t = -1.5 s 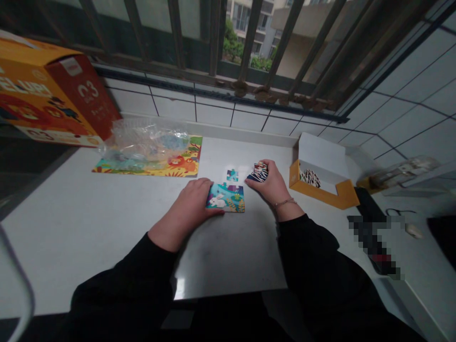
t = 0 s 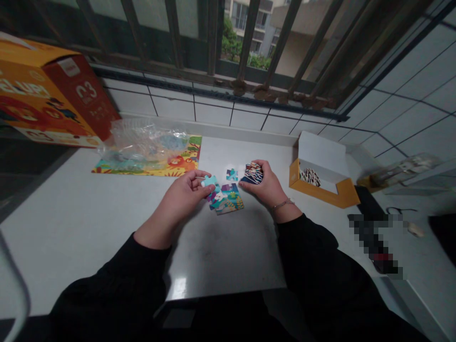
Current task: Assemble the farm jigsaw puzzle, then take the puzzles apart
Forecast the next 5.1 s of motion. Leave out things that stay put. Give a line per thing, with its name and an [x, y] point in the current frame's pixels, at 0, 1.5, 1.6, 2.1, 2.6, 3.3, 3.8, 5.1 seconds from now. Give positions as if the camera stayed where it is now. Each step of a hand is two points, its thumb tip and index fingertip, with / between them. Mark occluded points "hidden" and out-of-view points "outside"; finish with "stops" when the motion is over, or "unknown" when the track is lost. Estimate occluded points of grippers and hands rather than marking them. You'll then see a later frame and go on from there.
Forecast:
stack of blue puzzle pieces: [252, 173] [233, 196] [232, 196] [230, 191] [252, 174] [249, 176] [250, 174] [247, 178]
left hand: [213, 187]/[209, 179] [218, 184]/[214, 189] [219, 187]/[215, 190] [217, 190]/[223, 179] [231, 180]/[224, 170] [230, 174]/[230, 170] [235, 180]/[231, 173] [228, 185]/[224, 181]
right hand: [240, 184]/[252, 165] [230, 213]/[225, 189] [229, 212]/[225, 187] [224, 207]/[225, 180] [251, 164]/[252, 164] [246, 170]/[245, 166] [244, 174]/[249, 163] [253, 175]/[243, 166]

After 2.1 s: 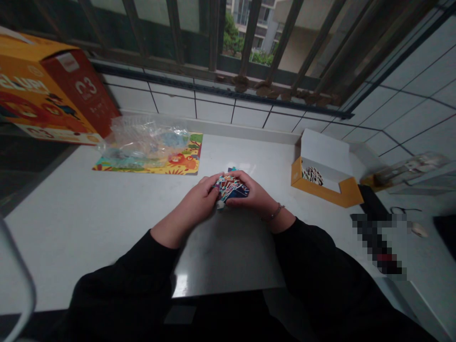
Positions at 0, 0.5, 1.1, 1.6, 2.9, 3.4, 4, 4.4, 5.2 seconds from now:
stack of blue puzzle pieces: [232, 189] [254, 172] [251, 174] [253, 172] [250, 176] [249, 175] [258, 169] [257, 170] [237, 185]
teal jigsaw puzzle section: [231, 198] [231, 198] [231, 198] [231, 198] [229, 193] [229, 197] [235, 190] [239, 196] [215, 176]
left hand: [219, 188]/[225, 177] [233, 178]/[226, 168] [232, 172]/[232, 168] [237, 178]/[233, 171] [230, 183]/[226, 179] [227, 204]/[222, 193] [243, 189]/[236, 184] [241, 202]/[232, 190] [223, 175]/[223, 173]
right hand: [226, 205]/[227, 178] [254, 162]/[254, 162] [248, 168]/[247, 164] [246, 172]/[251, 161] [255, 173]/[245, 164] [250, 174]/[245, 164] [264, 161]/[257, 156] [260, 163]/[255, 158] [229, 206]/[232, 176]

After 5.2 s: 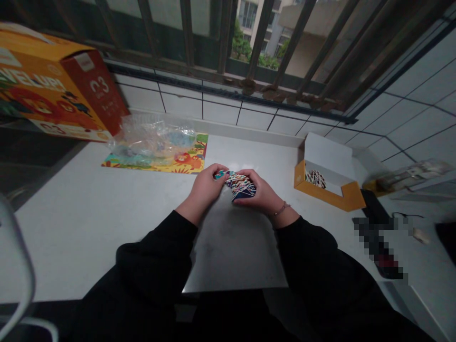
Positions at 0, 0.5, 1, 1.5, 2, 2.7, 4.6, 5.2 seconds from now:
stack of blue puzzle pieces: [242, 185] [240, 187] [241, 185] [241, 183] [243, 187] [251, 192] [246, 180] [254, 175]
clear plastic bag: [152, 134] [152, 134] [152, 134] [152, 134] [152, 134] [237, 159] [256, 184] [260, 177]
left hand: [227, 175]/[228, 173] [227, 176]/[236, 175] [236, 167]/[235, 171] [232, 159]/[239, 161] [239, 166]/[236, 157] [229, 165]/[228, 160] [281, 219]/[288, 221] [246, 182]/[245, 184]
right hand: [233, 205]/[236, 176] [230, 206]/[233, 176] [228, 204]/[235, 167] [228, 207]/[237, 160] [228, 204]/[233, 170] [264, 205]/[234, 174] [241, 185]/[244, 164] unknown

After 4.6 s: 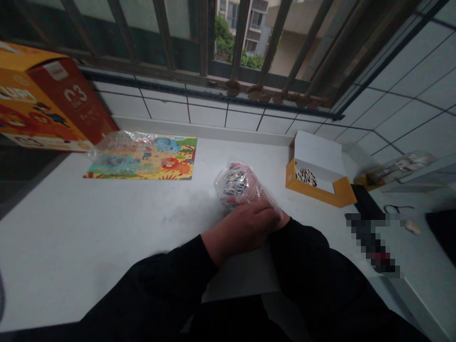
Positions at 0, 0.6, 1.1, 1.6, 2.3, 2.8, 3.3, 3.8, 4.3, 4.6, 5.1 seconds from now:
stack of blue puzzle pieces: [235, 183] [243, 178] [238, 172] [240, 170] [254, 153] [255, 153] [255, 153] hidden hidden hidden hidden
clear plastic bag: [242, 188] [247, 181] [249, 177] [243, 180] [254, 160] [257, 160] [257, 160] [257, 160] hidden hidden hidden
clear plastic bag: [124, 148] [124, 148] [124, 148] [124, 148] [115, 150] [195, 172] [252, 153] [245, 153] [267, 156] [259, 159] [259, 159]
yellow animal jigsaw puzzle: [144, 159] [144, 159] [144, 159] [144, 159] [144, 159] [144, 159] [146, 159] [177, 187] [186, 191] [184, 192] [185, 195]
left hand: [271, 222]/[278, 223] [236, 185]/[235, 187] [243, 190]/[242, 190] [220, 175]/[225, 172] [158, 169]/[145, 166] [206, 188]/[209, 181] [183, 179]/[174, 167] [211, 199]/[205, 209] [197, 191]/[192, 173] [159, 170]/[155, 164] [146, 170]/[141, 180]

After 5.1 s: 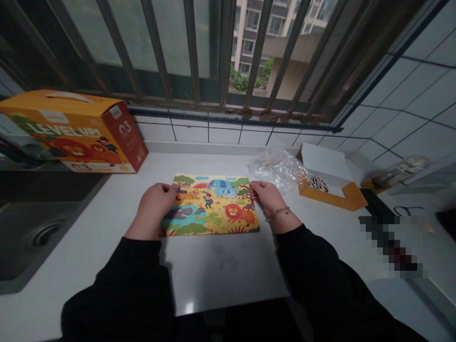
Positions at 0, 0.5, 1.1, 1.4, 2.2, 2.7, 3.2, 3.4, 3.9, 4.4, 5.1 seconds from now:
yellow animal jigsaw puzzle: [212, 205] [213, 210] [216, 212] [218, 212] [219, 212] [220, 214] [222, 215] [222, 216] [221, 225] stops
stack of green and yellow puzzle pieces: hidden hidden hidden hidden [242, 198] [241, 194] [239, 195] [237, 196] [230, 199] [233, 198] [229, 201]
left hand: [178, 184]/[173, 194] [191, 186]/[184, 184] [200, 195]/[190, 185] [200, 196]/[194, 183] [208, 189]/[202, 186] [207, 187]/[199, 183] [217, 190]/[214, 186] [218, 190]/[215, 188] [223, 187]/[223, 196] [204, 183]/[201, 178] [190, 187]/[182, 182]
right hand: [250, 184]/[247, 187] [241, 192]/[242, 191] [242, 193]/[247, 184] [249, 187]/[254, 178] [235, 205]/[239, 192] [234, 198]/[239, 191] [234, 195]/[232, 195] [236, 190]/[233, 194] [224, 201]/[226, 197] [227, 202]/[232, 197] [225, 208]/[228, 203]

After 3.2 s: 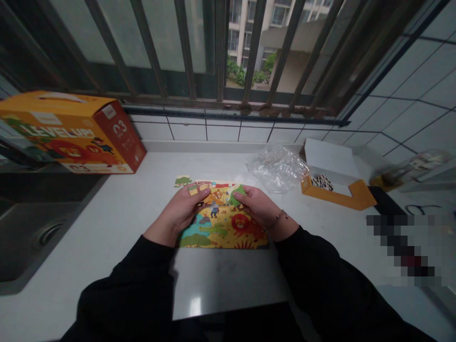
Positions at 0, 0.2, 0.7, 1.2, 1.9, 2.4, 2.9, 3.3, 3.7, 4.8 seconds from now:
yellow animal jigsaw puzzle: [219, 217] [219, 217] [218, 226] [218, 226] [218, 226] [218, 226] [218, 226] [218, 226] [218, 226] [221, 221]
stack of green and yellow puzzle pieces: [237, 196] [234, 197] [227, 200] [231, 198] [227, 201] [226, 203] [226, 202] [226, 202] [227, 202] [241, 183]
left hand: [214, 191]/[211, 186] [214, 190]/[212, 188] [220, 187]/[220, 196] [201, 183]/[198, 178] [187, 186]/[180, 182] [189, 180]/[180, 181] [206, 188]/[196, 186] [209, 185]/[200, 176] [214, 186]/[210, 185] [219, 183]/[216, 188]
right hand: [231, 195]/[230, 196] [233, 190]/[230, 194] [221, 202]/[223, 197] [224, 203]/[229, 197] [223, 209]/[226, 203] [223, 210]/[227, 206] [222, 210]/[227, 207] [222, 210]/[226, 205] [221, 210]/[226, 206] [236, 183]/[236, 184]

